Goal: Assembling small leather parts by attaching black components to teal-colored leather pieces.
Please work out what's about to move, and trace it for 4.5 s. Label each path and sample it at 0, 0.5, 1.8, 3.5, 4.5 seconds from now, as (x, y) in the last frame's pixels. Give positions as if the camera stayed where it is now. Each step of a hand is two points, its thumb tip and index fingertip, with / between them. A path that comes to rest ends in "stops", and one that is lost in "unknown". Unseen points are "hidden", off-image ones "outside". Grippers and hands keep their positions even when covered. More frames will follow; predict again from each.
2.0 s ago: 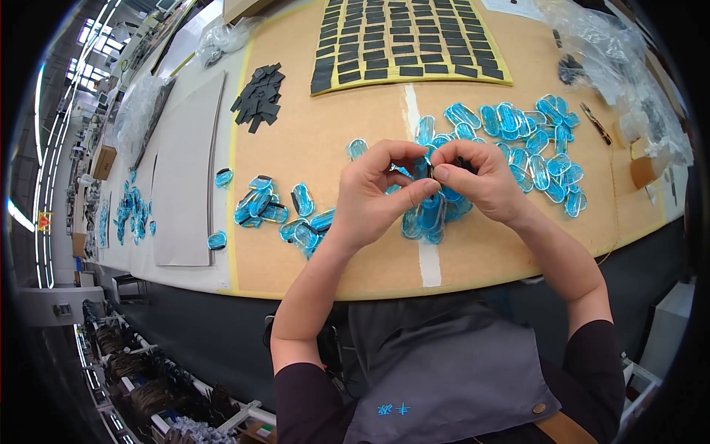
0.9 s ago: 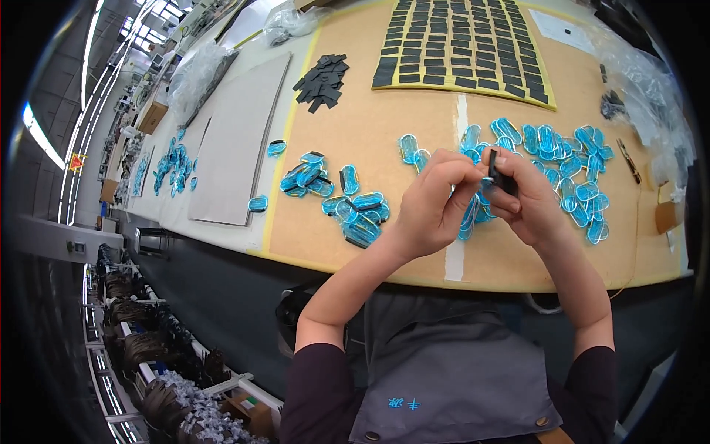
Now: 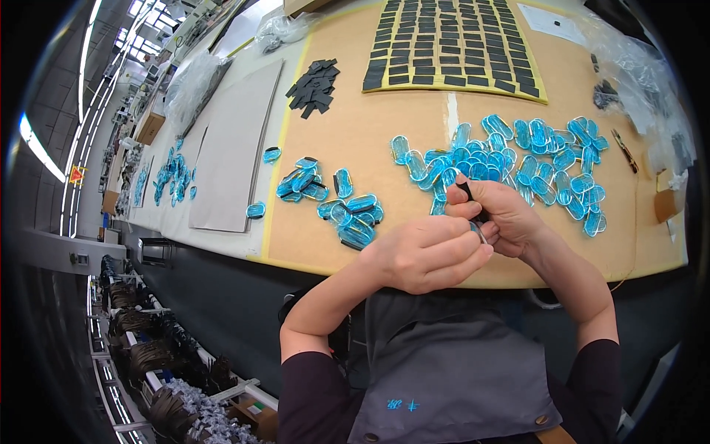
bunch of black strips: (474, 203) (481, 180) (475, 183) (494, 178) (499, 156)
teal oval piece with metal rim: hidden hidden (438, 178) (455, 166) (444, 170)
left hand: (465, 248)/(483, 248) (364, 182)/(366, 170) (434, 172)/(442, 150) (443, 166)/(441, 159) (439, 178)/(440, 162)
right hand: (465, 173)/(460, 194) (476, 146)/(459, 168) (452, 181)/(447, 182) (486, 152)/(490, 171) (499, 132)/(491, 148)

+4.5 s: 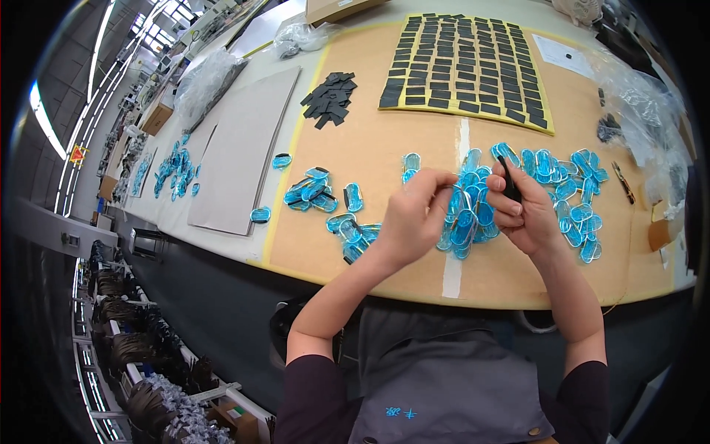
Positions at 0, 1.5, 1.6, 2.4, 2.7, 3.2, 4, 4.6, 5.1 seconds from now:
bunch of black strips: (509, 183) hidden (501, 196) (485, 200) (496, 189) (496, 216) (490, 225) (485, 233) (481, 224)
teal oval piece with metal rim: (353, 198) (451, 183) (470, 177) (469, 234) (433, 193) hidden hidden hidden hidden
teal oval piece with metal rim: hidden hidden hidden hidden hidden (351, 234) (361, 223) (448, 240) (460, 239)
left hand: (451, 200)/(453, 185) (437, 186)/(438, 183) (460, 190)/(464, 186) (463, 242)/(476, 247) (434, 208)/(438, 193) (354, 246)/(361, 220) (368, 244)/(363, 213) (444, 246)/(457, 231) (455, 246)/(460, 243)
right hand: (511, 160)/(502, 175) (466, 198)/(454, 198) (479, 187)/(468, 186) (479, 177)/(474, 186) (492, 167)/(480, 164) (487, 175)/(489, 208) (452, 225)/(445, 245) (458, 241)/(453, 240) (471, 230)/(468, 240)

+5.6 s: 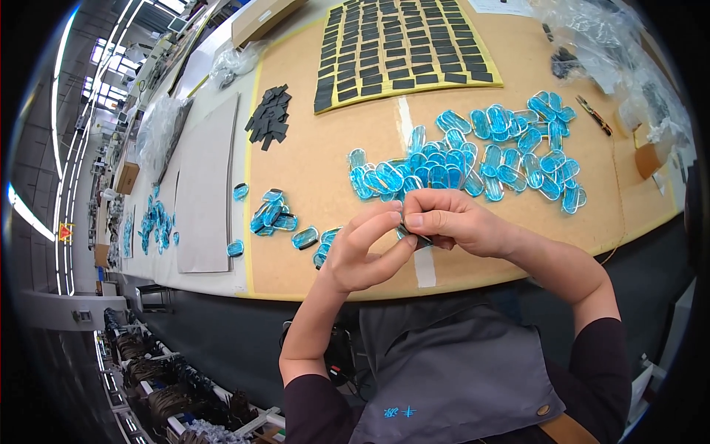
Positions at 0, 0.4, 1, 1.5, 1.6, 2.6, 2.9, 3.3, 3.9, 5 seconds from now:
bunch of black strips: (429, 208) (428, 205) (428, 201) (459, 194) (455, 190) (423, 228) (426, 233) (433, 190) (425, 186) (420, 193)
teal oval piece with metal rim: (410, 231) (411, 217) (426, 230) (390, 233) (380, 203) hidden hidden hidden hidden hidden
teal oval piece with metal rim: hidden hidden hidden hidden hidden hidden (335, 220) (391, 186) (387, 192) (389, 200)
left hand: (408, 235)/(410, 237) (408, 236)/(411, 232) (438, 266)/(455, 273) (370, 228)/(369, 233) (362, 199)/(360, 191) (327, 236)/(318, 216) (334, 233)/(331, 222) (394, 194)/(385, 178) (398, 195)/(392, 187) (398, 203)/(399, 182)
right hand: (412, 216)/(416, 234) (416, 190)/(418, 213) (421, 180)/(424, 207) (438, 168)/(457, 200) (438, 158)/(447, 190) (395, 200)/(395, 222) (399, 196)/(412, 226) (406, 200)/(405, 193) (402, 196)/(410, 188) (401, 206)/(403, 195)

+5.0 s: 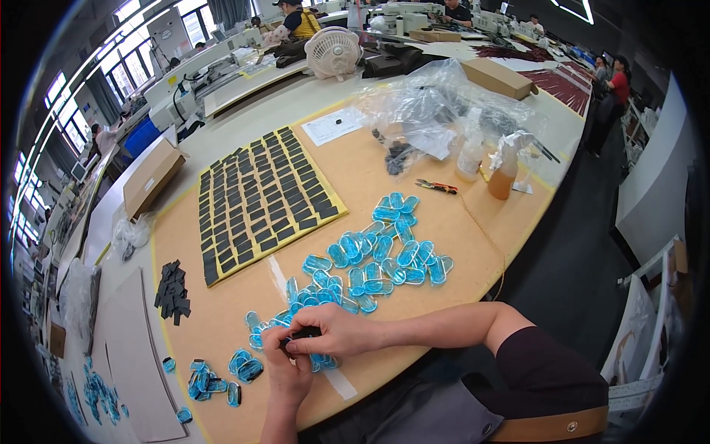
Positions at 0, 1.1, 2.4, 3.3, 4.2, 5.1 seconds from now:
teal oval piece with metal rim: (286, 346) (296, 345) (309, 355) hidden hidden hidden
teal oval piece with metal rim: (234, 394) (234, 394) (234, 394) (218, 390) (284, 328) (286, 334)
left hand: (296, 345)/(287, 330) (296, 346)/(279, 334) (305, 358)/(301, 364) (245, 399)/(237, 390) (280, 337)/(279, 333) (289, 340)/(286, 342)
right hand: (295, 348)/(295, 339) (296, 340)/(294, 345) (297, 307)/(296, 324) (291, 323)/(298, 338) (290, 337)/(288, 333) (295, 337)/(293, 331)

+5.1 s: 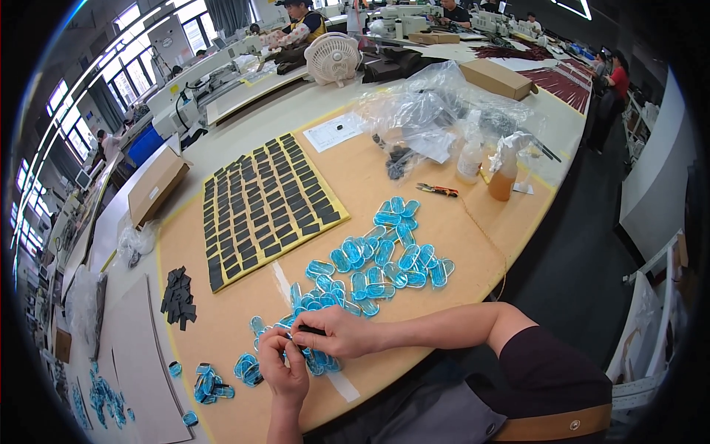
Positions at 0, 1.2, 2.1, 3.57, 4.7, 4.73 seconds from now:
bunch of black strips: (312, 330) (324, 308) (323, 314) (315, 309) (348, 230) (344, 241)
teal oval piece with metal rim: (288, 337) (274, 343) hidden hidden hidden hidden
left hand: (292, 343)/(289, 346) (292, 342)/(289, 332) (233, 376)/(229, 370) (301, 329)/(303, 328) (379, 377)/(388, 378) (363, 367)/(366, 364)
right hand: (298, 341)/(296, 334) (308, 297)/(304, 309) (309, 300)/(307, 311) (299, 317)/(307, 320) (343, 220)/(347, 231) (338, 228)/(339, 239)

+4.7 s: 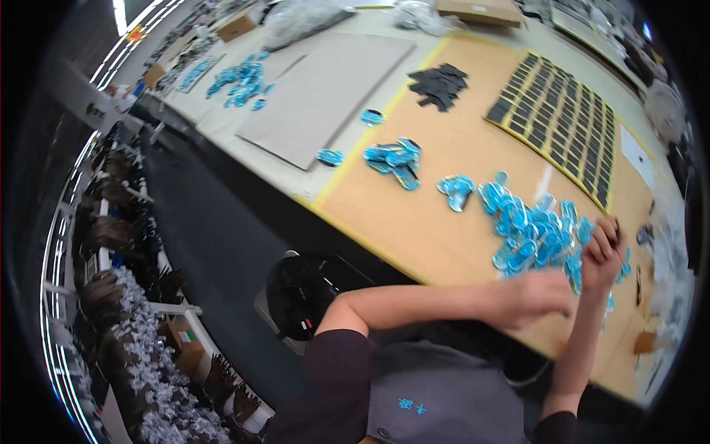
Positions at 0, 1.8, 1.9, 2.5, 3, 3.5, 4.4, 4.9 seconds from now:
bunch of black strips: (616, 233) hidden hidden (564, 262) (564, 256) (554, 256) (564, 261) (539, 258)
teal oval piece with metal rim: hidden (543, 244) (542, 244) (544, 272) (560, 266) hidden hidden hidden
left hand: (557, 313)/(566, 316) (540, 256)/(539, 237) (543, 255)/(542, 237) (547, 270)/(551, 253) (546, 283)/(551, 284) (539, 287)/(547, 285) (464, 202)/(462, 188) (453, 192)/(449, 189)
right hand: (622, 222)/(617, 228) (548, 249)/(546, 252) (551, 249)/(548, 253) (560, 259)/(552, 264) (572, 240)/(568, 246) (561, 238)/(552, 244) (565, 245)/(561, 239) (545, 236)/(533, 241)

